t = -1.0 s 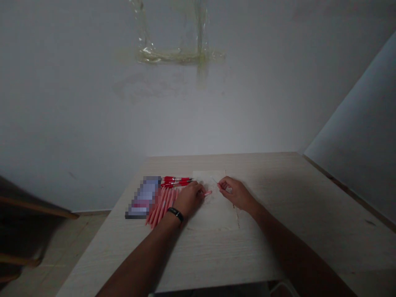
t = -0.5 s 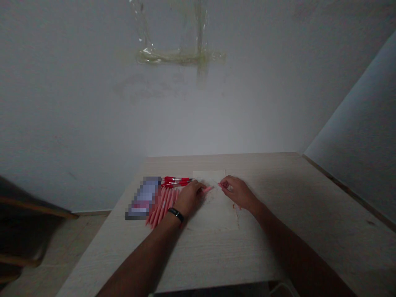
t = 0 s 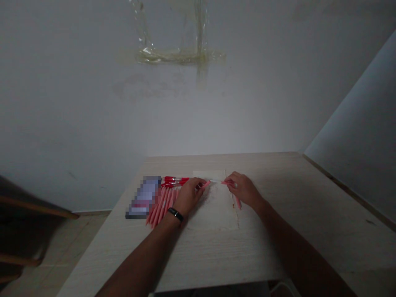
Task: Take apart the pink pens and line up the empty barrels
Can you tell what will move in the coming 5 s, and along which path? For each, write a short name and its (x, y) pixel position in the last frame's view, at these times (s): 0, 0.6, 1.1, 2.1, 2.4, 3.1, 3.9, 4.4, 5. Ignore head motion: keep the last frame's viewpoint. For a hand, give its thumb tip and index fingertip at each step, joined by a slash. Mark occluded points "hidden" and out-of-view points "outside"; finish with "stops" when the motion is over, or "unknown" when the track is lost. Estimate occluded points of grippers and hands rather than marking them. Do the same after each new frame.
pink pen: (207, 185) (214, 190) (214, 189) (214, 190) (214, 190) (207, 187) (205, 185) (205, 186) (223, 185)
left hand: (206, 188)/(206, 185) (207, 193)/(211, 192) (207, 191)/(210, 191) (207, 191)/(211, 191) (207, 191)/(211, 191) (213, 193)/(211, 191) (210, 189)/(208, 187) (211, 190)/(209, 188) (215, 192)/(211, 193)
right hand: (231, 185)/(226, 184) (221, 190)/(218, 187) (223, 187)/(225, 190) (222, 189)/(227, 192) (223, 187)/(225, 194) (222, 191)/(219, 186) (223, 190)/(219, 189) (220, 194)/(218, 190) (224, 184)/(223, 184)

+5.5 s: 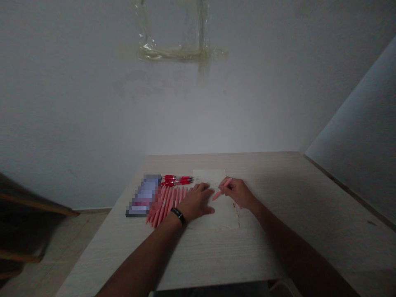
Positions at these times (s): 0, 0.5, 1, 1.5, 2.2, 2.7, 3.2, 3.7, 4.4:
pink pen: (222, 190) (227, 183) (210, 186) (209, 182) (210, 184) (210, 184) (213, 188) (227, 182) (245, 191)
left hand: (212, 214)/(216, 194) (213, 213)/(216, 193) (213, 188)/(215, 190) (202, 178)/(206, 180) (204, 179)/(207, 180) (204, 179)/(207, 181) (210, 186)/(211, 183) (212, 191)/(213, 183) (210, 195)/(213, 190)
right hand: (221, 187)/(223, 192) (226, 181)/(229, 183) (217, 189)/(219, 187) (223, 186)/(221, 184) (223, 189)/(222, 187) (224, 189)/(222, 187) (219, 197)/(218, 193) (230, 188)/(233, 189) (247, 188)/(249, 190)

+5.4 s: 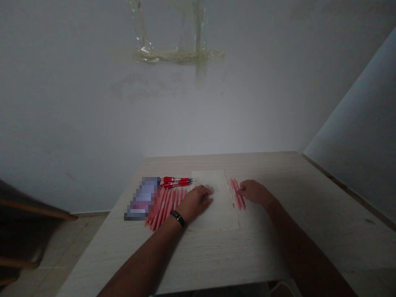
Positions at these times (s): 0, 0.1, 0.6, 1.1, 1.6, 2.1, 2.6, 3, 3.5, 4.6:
pink pen: hidden hidden hidden hidden hidden hidden hidden hidden (183, 194) (212, 188)
left hand: (210, 201)/(212, 196) (210, 201)/(212, 196) (211, 200)/(213, 196) (210, 200)/(213, 196) (211, 198)/(212, 195) (211, 199)/(212, 195) (211, 198)/(212, 195) (211, 199)/(212, 196) (185, 192)/(187, 188) (201, 185)/(197, 187)
right hand: (238, 191)/(243, 194) (238, 190)/(243, 194) (238, 190)/(243, 194) (236, 193)/(242, 194) (236, 197)/(242, 196) (236, 196)/(241, 197) (236, 197)/(241, 197) (235, 196)/(241, 197) (235, 189)/(241, 194) (224, 188)/(228, 192)

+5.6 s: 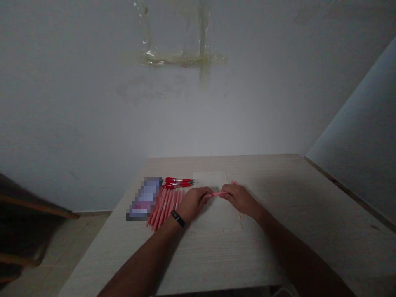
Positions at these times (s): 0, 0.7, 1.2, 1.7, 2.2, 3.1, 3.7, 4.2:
pink pen: (217, 194) (216, 192) (216, 194) (215, 195) (215, 196) (215, 197) (217, 198) (228, 189)
white pen refill: hidden hidden hidden hidden hidden hidden (217, 198) (221, 182)
left hand: (213, 195)/(214, 199) (213, 195)/(213, 196) (212, 195)/(213, 195) (213, 197)/(215, 197) (212, 197)/(213, 197) (213, 198)/(213, 197) (211, 197)/(213, 196) (206, 192)/(205, 189)
right hand: (220, 194)/(223, 199) (220, 195)/(219, 193) (219, 196)/(219, 190) (218, 197)/(217, 195) (218, 198)/(219, 197) (217, 200)/(217, 198) (221, 199)/(216, 198) (230, 191)/(226, 188)

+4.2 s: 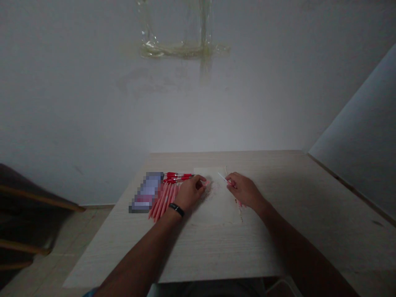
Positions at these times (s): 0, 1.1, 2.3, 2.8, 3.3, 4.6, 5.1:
pink pen: (229, 183) (223, 188) (229, 177) (225, 188) stops
white pen refill: (222, 177) (217, 191) (214, 185) stops
left hand: (206, 186)/(206, 183) (211, 193)/(213, 194) (207, 191)/(208, 193) (206, 191)/(208, 192) (206, 192)/(208, 193) (205, 191)/(208, 190) (205, 191)/(209, 189)
right hand: (230, 185)/(227, 182) (224, 190)/(221, 190) (228, 181)/(226, 180) (223, 189)/(223, 188) (223, 191)/(223, 190) (232, 184)/(231, 185) (229, 191)/(228, 193)

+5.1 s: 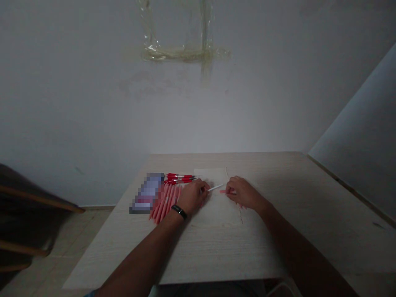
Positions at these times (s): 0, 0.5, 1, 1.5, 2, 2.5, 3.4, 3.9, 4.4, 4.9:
pink pen: (225, 191) (225, 191) (225, 191) (225, 191) (225, 191) (224, 191) (215, 188) stops
white pen refill: (216, 187) (216, 188) (216, 195) (220, 193) (217, 200) stops
left hand: (206, 192)/(209, 191) (206, 193)/(210, 191) (210, 197)/(214, 196) (208, 191)/(208, 189) (206, 191)/(205, 189) (209, 192)/(208, 188) (213, 188)/(212, 183) (216, 190)/(213, 189) (212, 191)/(215, 189) (212, 192)/(214, 190)
right hand: (229, 193)/(229, 194) (229, 192)/(229, 192) (220, 196)/(219, 197) (229, 192)/(229, 194) (227, 198)/(226, 199) (227, 191)/(228, 194) (215, 195)/(218, 194) (219, 189)/(221, 185) (218, 193)/(218, 190) (219, 191)/(219, 188)

